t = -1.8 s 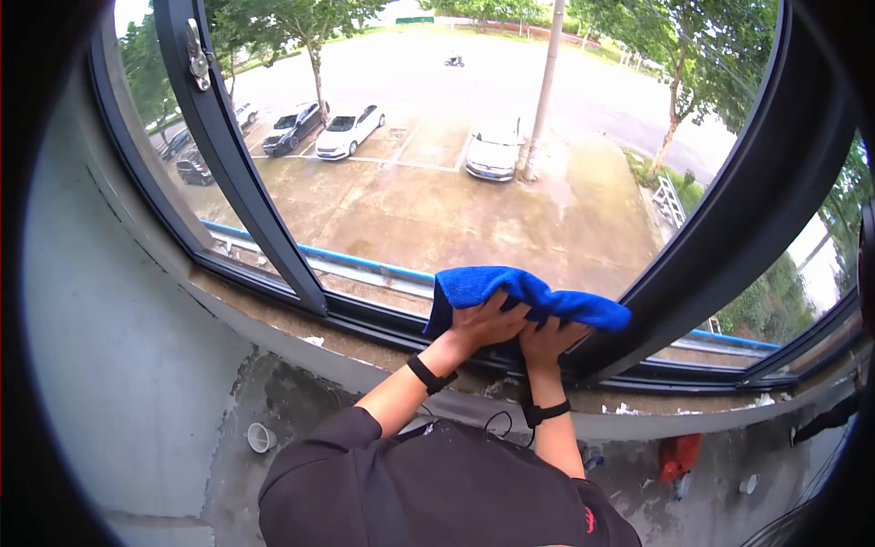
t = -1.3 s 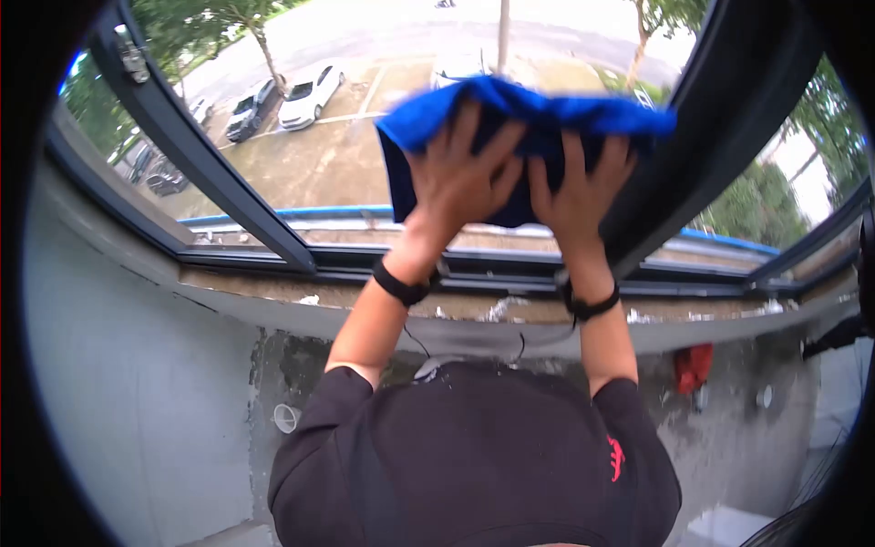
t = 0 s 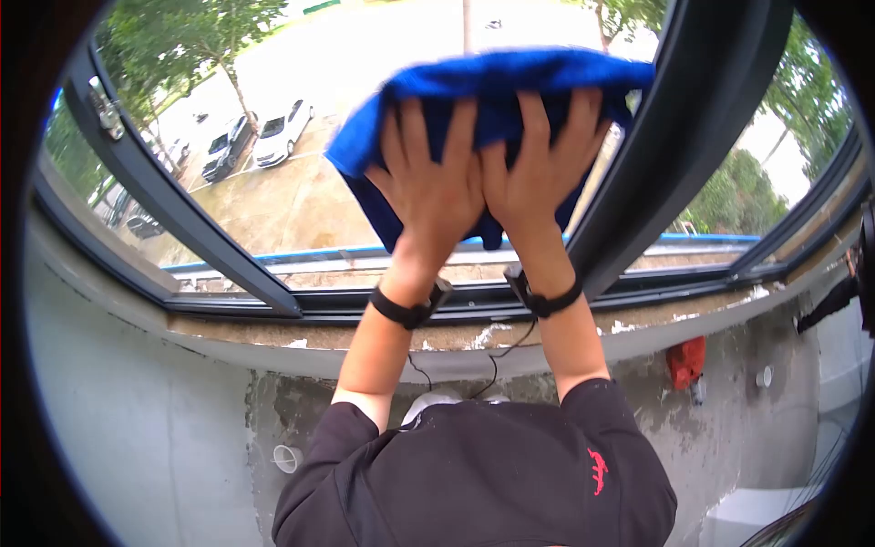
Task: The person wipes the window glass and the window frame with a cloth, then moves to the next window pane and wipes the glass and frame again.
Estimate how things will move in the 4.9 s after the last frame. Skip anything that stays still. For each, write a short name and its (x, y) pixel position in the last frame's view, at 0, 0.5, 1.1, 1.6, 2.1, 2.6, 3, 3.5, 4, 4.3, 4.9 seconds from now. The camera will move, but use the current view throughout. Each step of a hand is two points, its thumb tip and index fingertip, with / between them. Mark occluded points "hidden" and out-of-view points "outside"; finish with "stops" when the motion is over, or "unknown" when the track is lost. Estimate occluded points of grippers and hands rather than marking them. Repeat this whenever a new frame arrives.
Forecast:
blue microfiber cloth: (489, 120) (479, 244) (477, 153) (472, 243) (485, 167) (488, 212) (493, 165) (491, 205) (477, 195) (464, 251) (457, 145)
left hand: (480, 149)/(465, 101) (472, 259)/(474, 244) (475, 175)/(478, 135) (463, 258)/(472, 239) (475, 190)/(482, 160) (472, 231)/(483, 208) (463, 189)/(482, 167) (468, 225)/(484, 207) (465, 215)/(470, 191) (453, 264)/(453, 252) (451, 163)/(445, 118)
right hand: (486, 136)/(515, 90) (482, 251)/(497, 227) (496, 162)/(520, 123) (488, 247)/(501, 226) (491, 181)/(514, 144) (495, 225)/(515, 195) (496, 181)/(519, 146) (498, 221)/(516, 196) (489, 209)/(506, 181) (476, 265)/(490, 251) (487, 172)/(545, 131)

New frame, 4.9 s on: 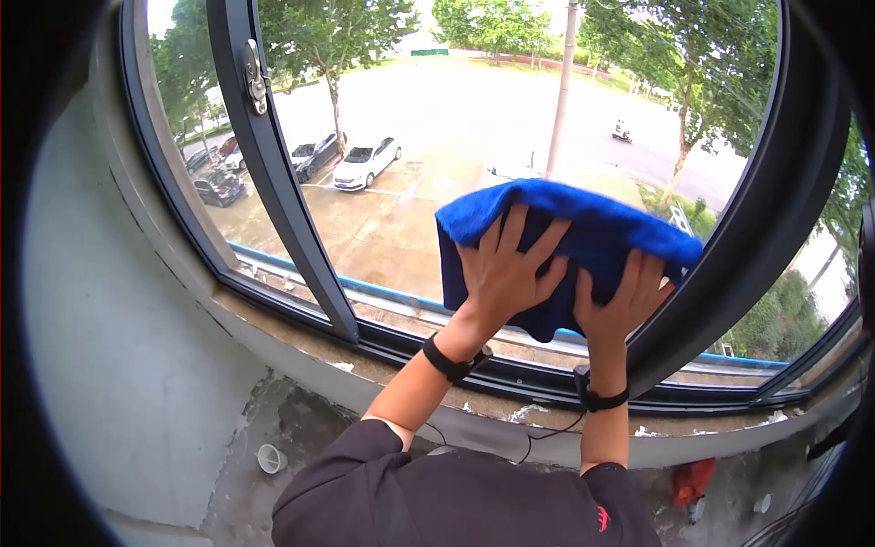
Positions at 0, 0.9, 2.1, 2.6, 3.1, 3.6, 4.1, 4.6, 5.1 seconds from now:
blue microfiber cloth: (566, 243) (585, 210) (540, 297) (554, 245) (552, 288) (560, 295) (562, 302) (551, 312) (552, 301)
left hand: (556, 257)/(565, 219) (576, 236)/(575, 191) (523, 311)/(513, 298) (543, 268)/(540, 241) (540, 303)/(535, 280) (544, 307)/(545, 297) (544, 317)/(544, 301) (535, 333)/(533, 320) (537, 321)/(532, 298)
right hand: (582, 271)/(636, 249) (599, 231)/(639, 203) (549, 310)/(563, 296) (567, 275)/(589, 251) (559, 302)/(578, 289) (566, 311)/(583, 294) (564, 316)/(582, 297) (555, 332)/(568, 317) (558, 324)/(570, 305)

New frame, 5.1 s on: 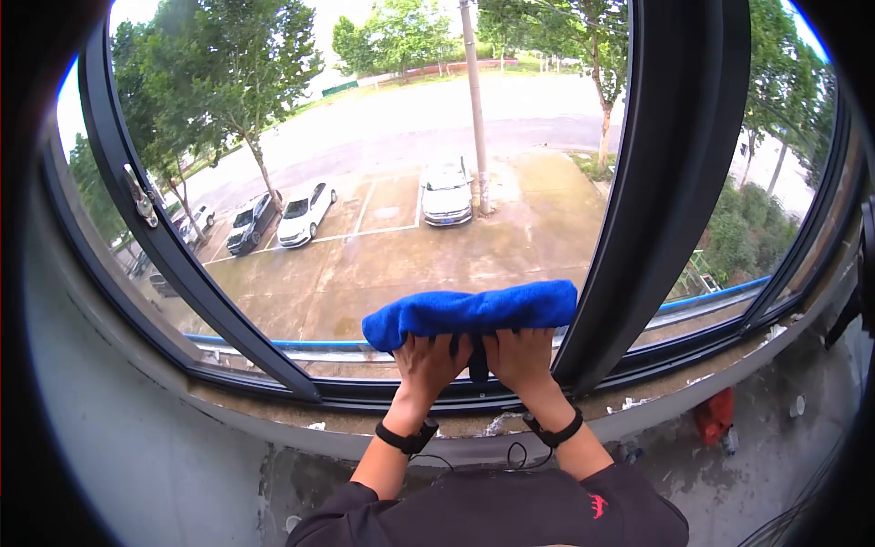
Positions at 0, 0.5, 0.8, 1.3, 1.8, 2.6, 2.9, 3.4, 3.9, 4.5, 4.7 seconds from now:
blue microfiber cloth: (470, 315) (467, 352) (466, 354) (467, 358) (461, 354) (378, 288) (375, 294) (366, 296) (368, 299) (371, 320) (360, 333)
left hand: (463, 339)/(449, 318) (467, 373)/(449, 363) (459, 381)/(447, 359) (449, 379)/(452, 362) (427, 382)/(443, 362) (344, 334)/(353, 301) (348, 338)/(353, 306) (348, 341)/(349, 314) (348, 344)/(350, 315) (353, 350)/(355, 317) (336, 350)/(337, 329)
right hand: (485, 336)/(490, 314) (490, 383)/(497, 358) (484, 387)/(496, 361) (484, 391)/(498, 359) (473, 390)/(495, 361) (403, 323)/(418, 268) (390, 326)/(402, 274) (380, 329)/(386, 278) (393, 336)/(390, 284) (429, 378)/(412, 317) (413, 374)/(412, 318)

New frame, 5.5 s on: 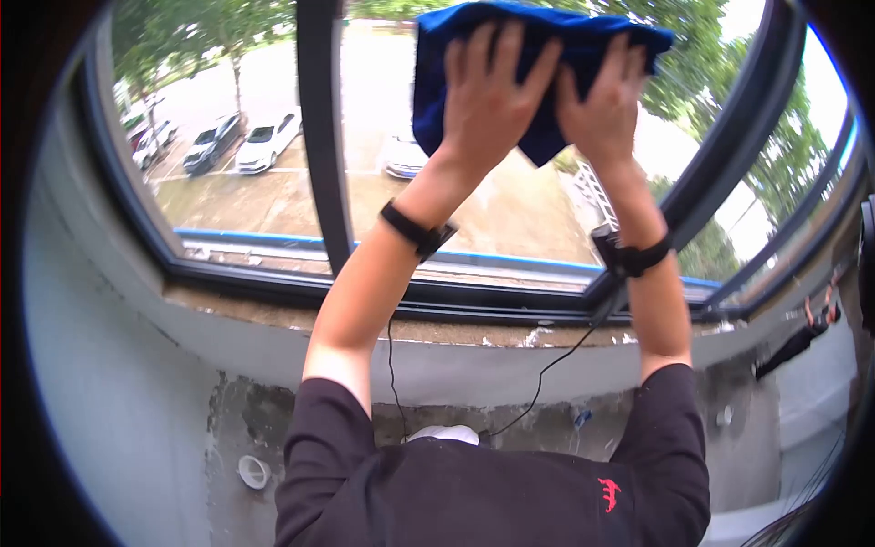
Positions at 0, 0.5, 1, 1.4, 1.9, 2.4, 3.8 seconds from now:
blue microfiber cloth: (536, 66) (537, 55) (475, 214) (522, 62) (479, 193) (532, 57) (525, 101)
left hand: (518, 84)/(557, 45) (542, 91)/(550, 33) (471, 243)/(460, 209) (516, 89)/(529, 37) (475, 217)/(465, 185) (528, 91)/(533, 32) (509, 136)/(513, 80)
right hand: (563, 65)/(623, 31) (557, 44)/(580, 6) (482, 219)/(486, 190) (540, 60)/(564, 23) (486, 198)/(500, 170) (554, 55)/(571, 18) (550, 108)/(586, 73)

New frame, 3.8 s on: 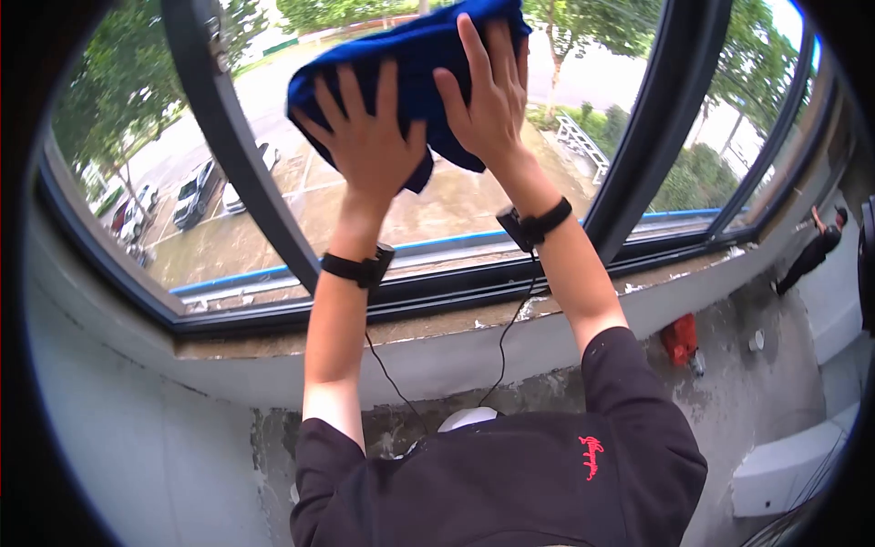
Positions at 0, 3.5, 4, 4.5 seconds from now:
blue microfiber cloth: (413, 82) hidden hidden (582, 3)

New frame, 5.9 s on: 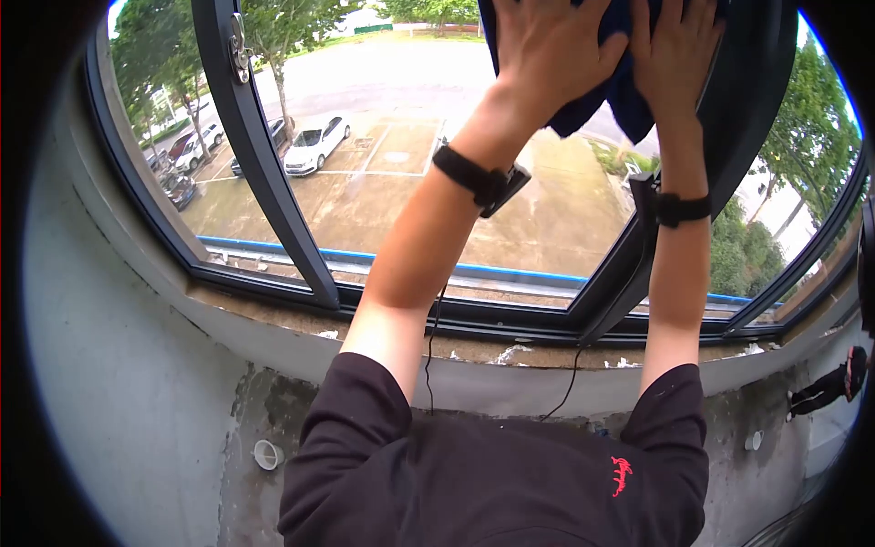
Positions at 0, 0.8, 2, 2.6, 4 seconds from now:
blue microfiber cloth: (599, 41) (554, 171) (550, 181) (572, 125) (540, 185)
left hand: (619, 41)/outside (548, 202)/(549, 159) (542, 211)/(547, 169) (567, 153)/(578, 104) (531, 210)/(533, 171)
right hand: (640, 4)/outside (565, 168)/(588, 133) (560, 180)/(586, 149) (588, 118)/(619, 86) (547, 185)/(576, 158)

